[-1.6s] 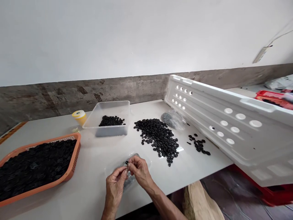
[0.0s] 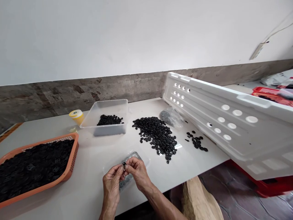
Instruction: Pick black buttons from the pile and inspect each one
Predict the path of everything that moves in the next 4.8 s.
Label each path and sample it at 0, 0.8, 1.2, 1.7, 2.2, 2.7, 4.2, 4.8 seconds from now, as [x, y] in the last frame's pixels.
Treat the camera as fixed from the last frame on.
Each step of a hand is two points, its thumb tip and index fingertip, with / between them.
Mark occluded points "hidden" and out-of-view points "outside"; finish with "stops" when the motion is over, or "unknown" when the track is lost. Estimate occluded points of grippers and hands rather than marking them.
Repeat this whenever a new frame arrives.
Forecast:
small black button: [124, 164] [124, 164] [126, 164] [125, 165] [125, 164] [124, 167] [125, 167] [125, 175]
left hand: [123, 165]/[123, 165] [124, 166]/[123, 167] [126, 170]/[125, 168] [124, 170]/[126, 169] [124, 170]/[126, 168] [124, 171]/[125, 172] [122, 170]/[122, 171] [121, 181]/[123, 185]
right hand: [124, 166]/[126, 166] [126, 168]/[127, 167] [126, 166]/[128, 165] [126, 167]/[127, 168] [125, 168]/[127, 167] [124, 169]/[127, 168] [125, 167]/[127, 170] [126, 175]/[127, 178]

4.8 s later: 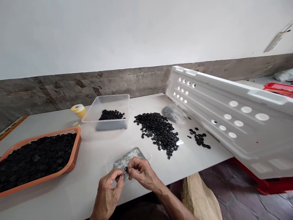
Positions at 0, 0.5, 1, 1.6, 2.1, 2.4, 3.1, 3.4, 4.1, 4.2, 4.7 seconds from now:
small black button: [126, 169] [126, 172] [125, 172] [125, 170] [129, 170] [143, 163] [179, 162] [173, 159] [136, 167] [136, 166] [134, 168]
round black button: hidden hidden hidden hidden hidden hidden hidden [153, 147] [129, 173] [130, 174] [127, 175]
left hand: [123, 175]/[124, 179] [123, 175]/[125, 178] [124, 175]/[128, 175] [123, 171]/[125, 170] [128, 172]/[131, 170] [142, 165]/[140, 159] [166, 144]/[163, 144] [154, 144]/[154, 141] [131, 175]/[130, 166] [131, 177]/[130, 167] [128, 175]/[126, 170]
right hand: [128, 169]/[128, 172] [128, 173]/[128, 175] [128, 173]/[128, 177] [125, 172]/[127, 174] [130, 171]/[131, 173] [144, 164]/[143, 166] [179, 161]/[178, 167] [173, 158]/[172, 164] [136, 167]/[135, 170] stops

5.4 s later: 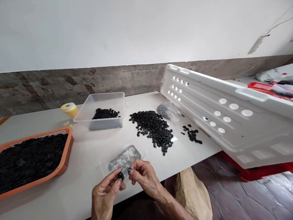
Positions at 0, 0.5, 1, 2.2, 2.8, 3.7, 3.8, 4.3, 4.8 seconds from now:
small black button: [129, 170] [127, 172] [127, 174] [127, 176] [127, 177] hidden hidden hidden hidden
round black button: [121, 175] [121, 177] [121, 178] [124, 177] [125, 178] [124, 186] [124, 186] [124, 188] [123, 191]
left hand: [120, 178]/[119, 170] [120, 180]/[120, 171] [122, 180]/[120, 171] [123, 183]/[125, 171] [124, 183]/[128, 171] [122, 191]/[121, 177] [121, 193]/[119, 178] [122, 194]/[122, 181] [120, 196]/[122, 184]
right hand: [129, 169]/[131, 174] [126, 172]/[130, 177] [127, 173]/[130, 178] [128, 175]/[129, 181] [127, 179]/[128, 184] [127, 191]/[119, 180] [127, 191]/[119, 180] [127, 193]/[120, 181] [128, 197]/[120, 184]

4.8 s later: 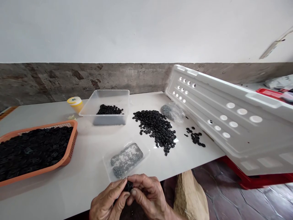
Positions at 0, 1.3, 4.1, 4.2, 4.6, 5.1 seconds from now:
small black button: hidden hidden hidden [158, 145] [148, 152] [134, 154]
right hand: [133, 192]/[126, 179] [132, 191]/[128, 179] [158, 146]/[157, 145] [159, 147]/[156, 144] [149, 151]/[145, 148] [135, 156]/[129, 153]

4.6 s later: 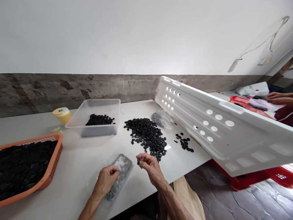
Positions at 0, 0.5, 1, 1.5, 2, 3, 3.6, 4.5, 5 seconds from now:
small black button: [138, 161] [123, 165] [121, 176] [119, 174] [119, 175] [120, 176] [120, 177] [123, 175] [119, 181]
left hand: [120, 171]/[119, 175] [119, 171]/[118, 167] [117, 170]/[117, 170] [119, 172]/[120, 173] [119, 172]/[121, 173] [119, 178]/[121, 173] [119, 178]/[119, 175] [120, 180]/[120, 184] [118, 184]/[119, 188]
right hand: [138, 161]/[135, 158] [125, 167]/[119, 164] [123, 178]/[121, 178] [121, 176]/[121, 179] [122, 176]/[121, 179] [123, 177]/[121, 180] [124, 178]/[122, 182] [123, 175]/[122, 175] [121, 180]/[120, 183]

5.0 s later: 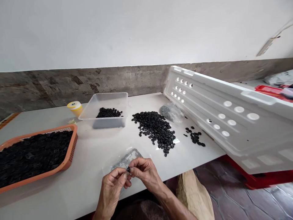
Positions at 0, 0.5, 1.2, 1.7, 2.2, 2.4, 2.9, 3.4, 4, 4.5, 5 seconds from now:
small black button: [129, 169] [129, 170] [129, 172] [128, 169] [129, 170] [130, 170] [154, 160] [162, 160] [140, 155] [125, 163] [125, 165]
round black button: hidden hidden hidden hidden hidden hidden hidden hidden [126, 158] [116, 168] [118, 170]
left hand: [127, 171]/[129, 175] [126, 172]/[128, 174] [126, 173]/[128, 177] [125, 170]/[126, 171] [127, 172]/[128, 173] [129, 170]/[130, 172] [143, 132]/[140, 132] [148, 131]/[144, 131] [127, 160]/[124, 152] [117, 171]/[115, 163] [120, 172]/[117, 164]
right hand: [130, 168]/[129, 171] [130, 171]/[129, 170] [130, 173]/[129, 175] [130, 171]/[128, 171] [130, 171]/[131, 176] [131, 169]/[132, 175] [154, 159]/[154, 162] [163, 160]/[161, 164] [141, 155]/[140, 158] [125, 164]/[126, 168] [124, 164]/[127, 170]

